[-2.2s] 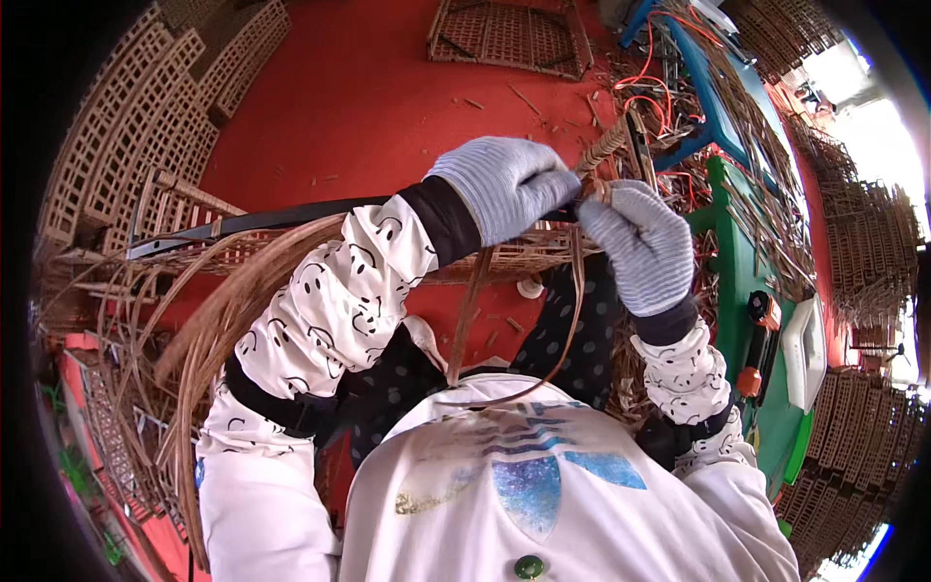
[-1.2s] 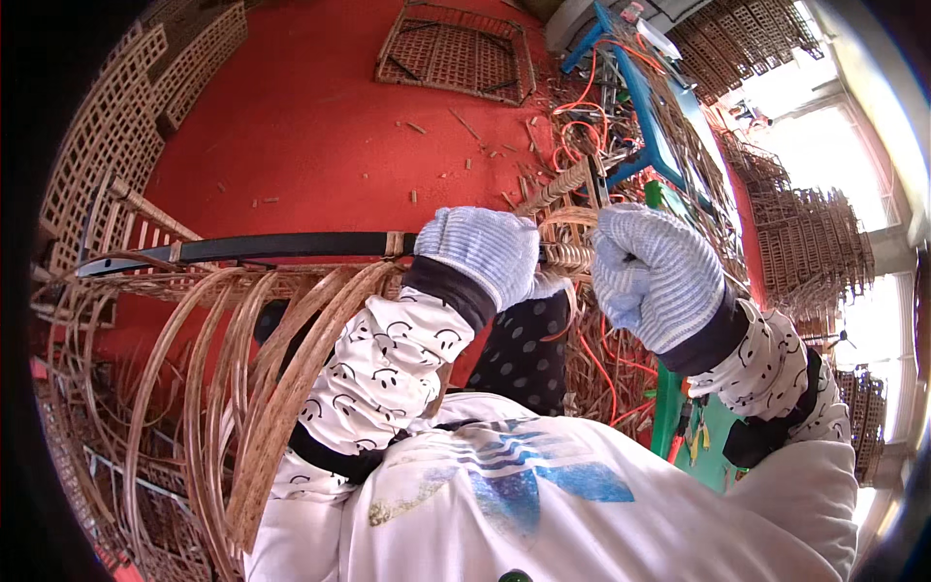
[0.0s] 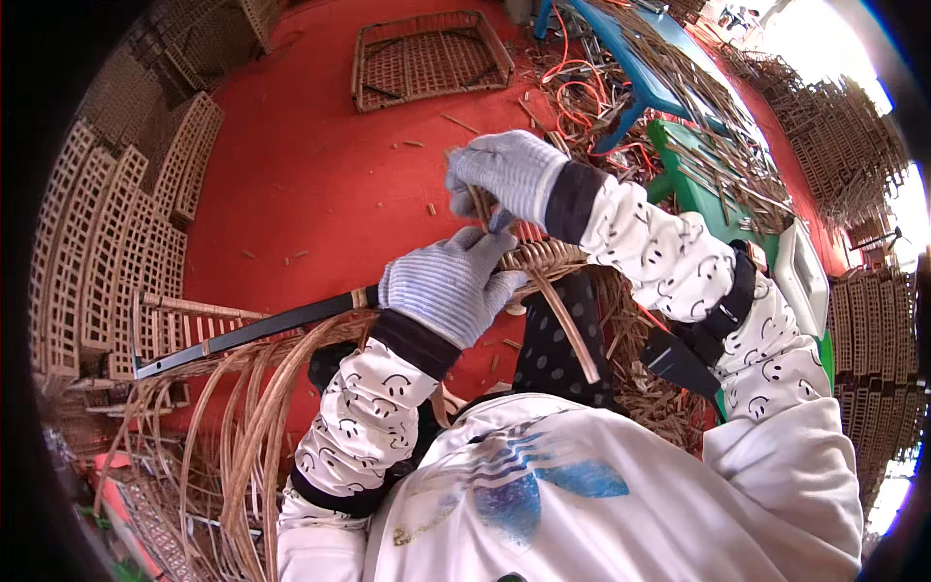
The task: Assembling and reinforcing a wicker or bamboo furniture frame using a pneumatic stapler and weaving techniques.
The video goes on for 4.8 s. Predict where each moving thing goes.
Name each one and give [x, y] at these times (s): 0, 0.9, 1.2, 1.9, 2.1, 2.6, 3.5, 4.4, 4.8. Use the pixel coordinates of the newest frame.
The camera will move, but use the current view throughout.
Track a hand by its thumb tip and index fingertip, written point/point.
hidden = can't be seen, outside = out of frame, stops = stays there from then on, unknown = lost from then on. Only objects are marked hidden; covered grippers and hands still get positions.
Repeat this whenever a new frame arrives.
woven wicker basket frame with black metal rim: [393, 313] [411, 309] [410, 318] [476, 303] [480, 260] hidden hidden [473, 248] [400, 250]
long brown wicker strip: [487, 211] [752, 445] [832, 526] outside outside hidden hidden [460, 101] [427, 98]
black pneumatic stapler: hidden hidden hidden outside outside outside outside [775, 468] [835, 356]
left hand: [515, 282]/[499, 241] [501, 255]/[494, 223] [510, 276]/[494, 241] [483, 242]/[436, 237] [466, 170]/[434, 165] [458, 136]/[423, 126] [488, 128]/[456, 108] [455, 173]/[436, 165] [494, 131]/[456, 130]
right hand: [461, 173]/[458, 182] [909, 411]/[890, 404] unknown

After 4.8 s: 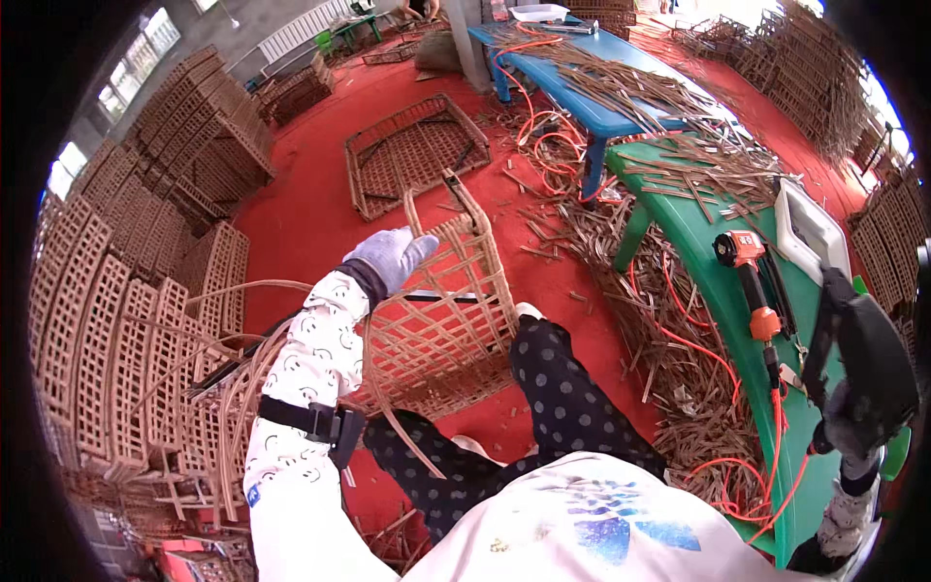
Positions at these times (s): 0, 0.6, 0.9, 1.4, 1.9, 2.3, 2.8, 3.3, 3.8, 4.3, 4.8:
woven wicker basket frame with black metal rim: [419, 335] [433, 304] [437, 303] [436, 303] [429, 308] [441, 307] [455, 307] [433, 306] [440, 333] stops
long brown wicker strip: [410, 204] [455, 190] [452, 185] [458, 188] [453, 193] [458, 190] [459, 187] [462, 182] [508, 436] [515, 410] [460, 131]
black pneumatic stapler: [861, 364] [483, 275] [464, 265] [473, 284] [476, 298] [507, 292] [850, 436] hidden hidden hidden hidden
yellow-handled cutting pliers: [836, 390] [836, 390] [836, 390] [836, 390] [836, 390] [836, 390] [836, 390] [836, 390] [859, 353] [555, 270] [500, 250]
left hand: [470, 217]/[448, 221] [454, 190]/[441, 216] [451, 189]/[444, 214] [456, 193]/[448, 216] [451, 197]/[446, 223] [453, 195]/[445, 219] [436, 202]/[430, 221] [424, 227]/[422, 225] [458, 303]/[493, 279] [467, 291]/[472, 262] [454, 228]/[460, 231]
right hand: [832, 407]/[841, 372] [544, 275]/[507, 270] [524, 278]/[494, 260] [521, 279]/[498, 267] [522, 288]/[498, 279] [522, 322]/[526, 284] [840, 454]/[863, 434] [855, 447]/[873, 436] [849, 362]/[858, 353] [577, 301]/[575, 226] [522, 241]/[506, 209]

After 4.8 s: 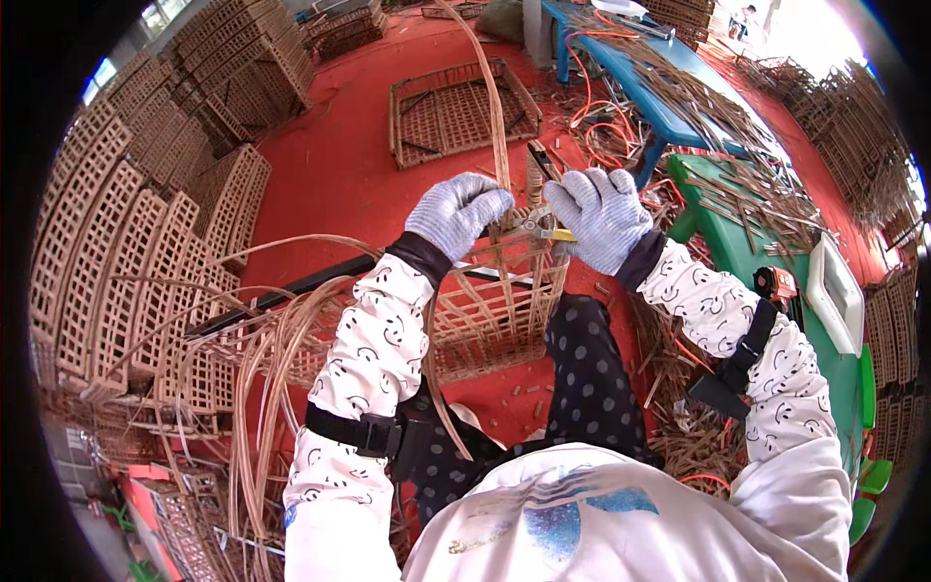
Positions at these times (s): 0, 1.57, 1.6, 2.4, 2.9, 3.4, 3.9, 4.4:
woven wicker basket frame with black metal rim: [444, 306] [488, 327] [490, 333] [467, 306] stops
long brown wicker strip: [495, 109] [836, 355] stops
yellow-handled cutting pliers: [550, 230] [819, 452] stops
orange pneumatic stapler: [778, 294] [778, 294] [783, 313] [662, 344] [649, 359] [642, 356] [639, 362] [630, 377]
left hand: [502, 199]/[503, 204] [593, 344]/[593, 311] [595, 350]/[597, 319] [646, 289]/[658, 317] [640, 318]/[653, 337] [592, 301]/[648, 329] [596, 301]/[645, 327] [601, 308]/[636, 333]
right hand: [564, 226]/[557, 192] [802, 317]/[802, 324] [789, 319]/[800, 318] [693, 343]/[675, 329] [649, 405]/[642, 412] [648, 421]/[640, 405] [702, 478]/[708, 436] [821, 320]/[831, 315]

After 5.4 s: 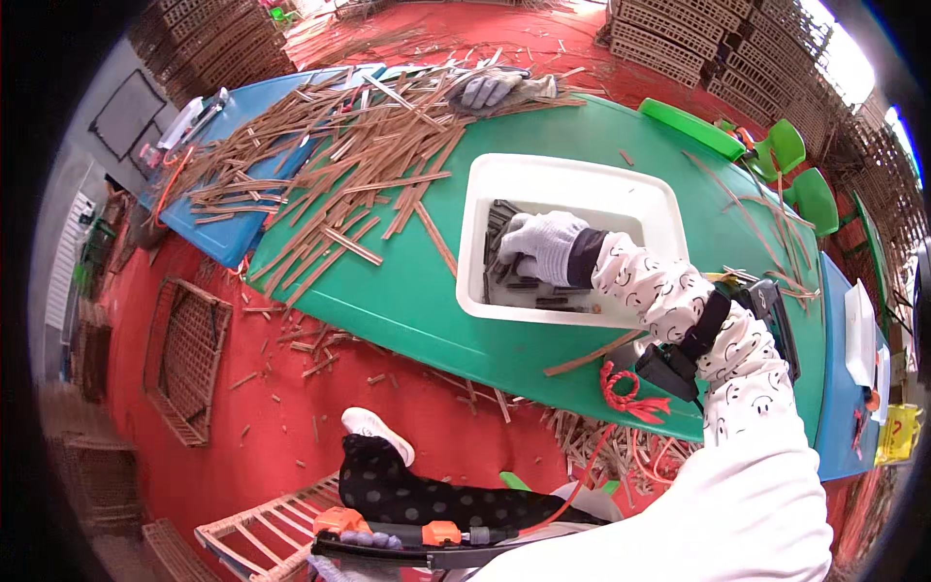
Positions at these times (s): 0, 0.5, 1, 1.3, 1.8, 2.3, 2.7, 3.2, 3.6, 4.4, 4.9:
dark strip of staples: hidden hidden [526, 243] [388, 386] [371, 540] [366, 551] [359, 554] hidden hidden hidden hidden
dark strip of staples: hidden hidden hidden hidden hidden hidden hidden hidden [596, 218] [463, 480] [407, 573]
left hand: [311, 559]/[343, 533] [306, 557]/[346, 538] [314, 556]/[350, 538] [322, 542]/[357, 521] [331, 549]/[362, 526] [330, 556]/[355, 533] [330, 553]/[354, 533] [319, 571]/[344, 547] [322, 572]/[347, 549] [323, 562]/[358, 545] [340, 563]/[369, 546]
right hand: [526, 269]/[512, 258] [552, 250]/[535, 245] [531, 260]/[525, 244] [414, 409]/[412, 392] [393, 551]/[390, 538] [387, 557]/[386, 548] [378, 559]/[370, 550] [575, 216]/[574, 210] [595, 231]/[599, 221] [489, 473]/[474, 459] [425, 573]/[418, 569]

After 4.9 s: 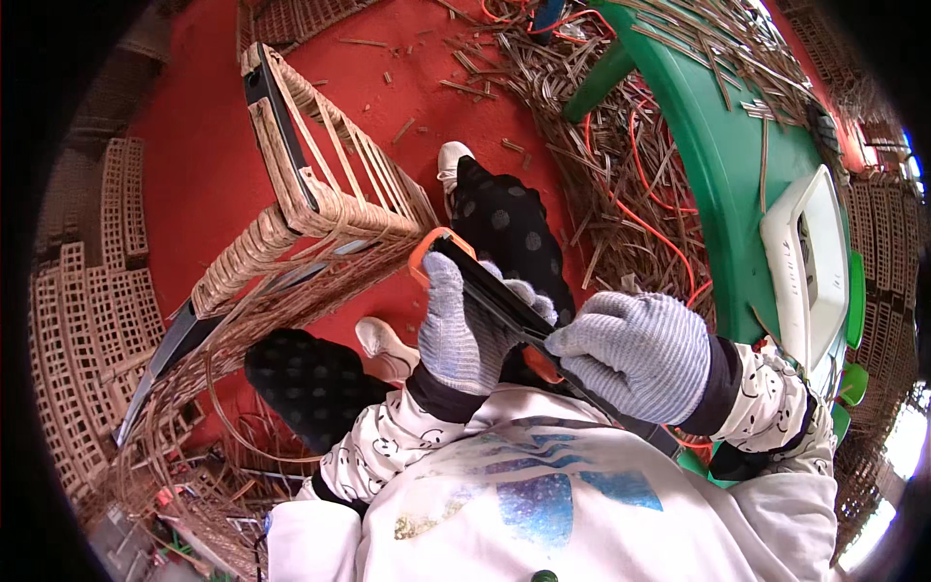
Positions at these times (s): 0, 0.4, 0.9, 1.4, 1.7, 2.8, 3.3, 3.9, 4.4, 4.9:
woven wicker basket frame with black metal rim: [284, 284] [284, 284] [284, 284] [284, 284] [284, 284] [284, 284] [284, 284] [284, 284] [284, 284] [261, 264]
orange pneumatic stapler: [495, 303] [490, 301] [492, 306] [503, 312] [516, 313] [522, 309] [510, 297] [472, 257] [643, 234] [764, 198]
left hand: [425, 260]/[493, 272] [419, 263]/[485, 271] [409, 268]/[486, 277] [440, 278]/[520, 240] [576, 379]/[569, 308] [590, 336]/[585, 335] [576, 307]/[569, 286] [493, 288]/[488, 272] [388, 329]/[373, 273] [230, 272]/[201, 237]
right hand: [579, 359]/[569, 347] [567, 358]/[563, 348] [571, 383]/[560, 310] [539, 357]/[460, 233] [500, 311]/[474, 253] [488, 263]/[468, 217] [477, 226]/[470, 209] [767, 216]/[747, 204] [725, 341]/[664, 248] [740, 230]/[761, 209]

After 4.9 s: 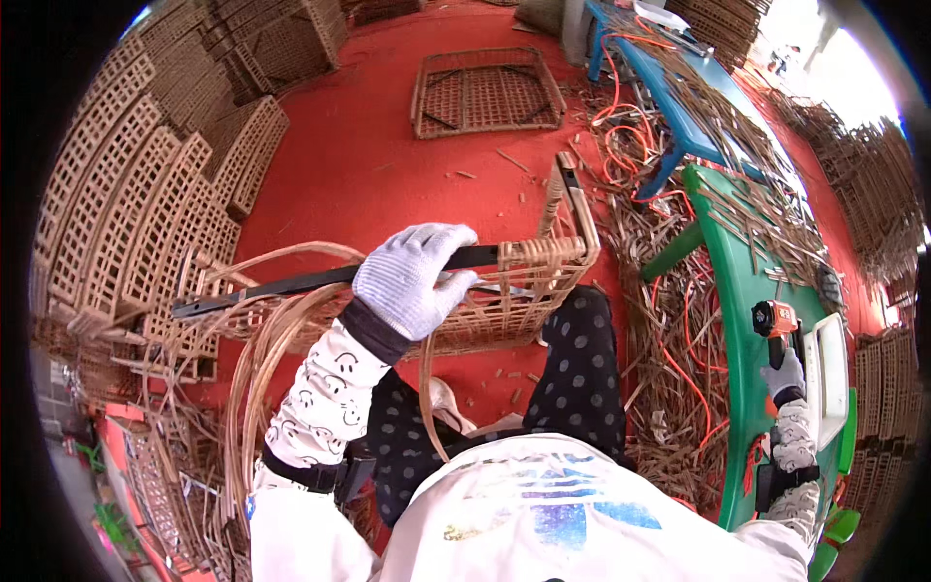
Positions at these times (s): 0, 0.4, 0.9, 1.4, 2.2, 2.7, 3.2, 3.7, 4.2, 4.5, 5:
woven wicker basket frame with black metal rim: [429, 298] [468, 296] [447, 265] [445, 257] [462, 241] [461, 227] [489, 237] [469, 259] [465, 263] [474, 264] [483, 294]
orange pneumatic stapler: [781, 342] [778, 327] [774, 316] stops
metal blade tool with red cord: hidden [778, 462] [757, 437] [786, 453] [499, 214] [482, 208] [540, 222] [585, 222] [560, 206] [573, 202] [627, 215]
left hand: [462, 281]/[458, 240] [472, 262]/[450, 241] [481, 182]/[457, 174] [491, 180]/[474, 162] [492, 166]/[499, 155] [493, 173]/[500, 157] [521, 179]/[517, 170] [524, 183]/[524, 168] [522, 188]/[532, 167] [538, 188]/[533, 167] [555, 244]/[531, 226]
right hand: [762, 367]/[779, 350] [763, 307]/[782, 304] [764, 439]/[765, 448] [768, 457]/[784, 448] [500, 229]/[488, 236] [488, 211]/[473, 214] [537, 197]/[533, 202] [571, 227]/[563, 220] [543, 197]/[541, 207] [551, 199]/[550, 210] [605, 227]/[599, 216]

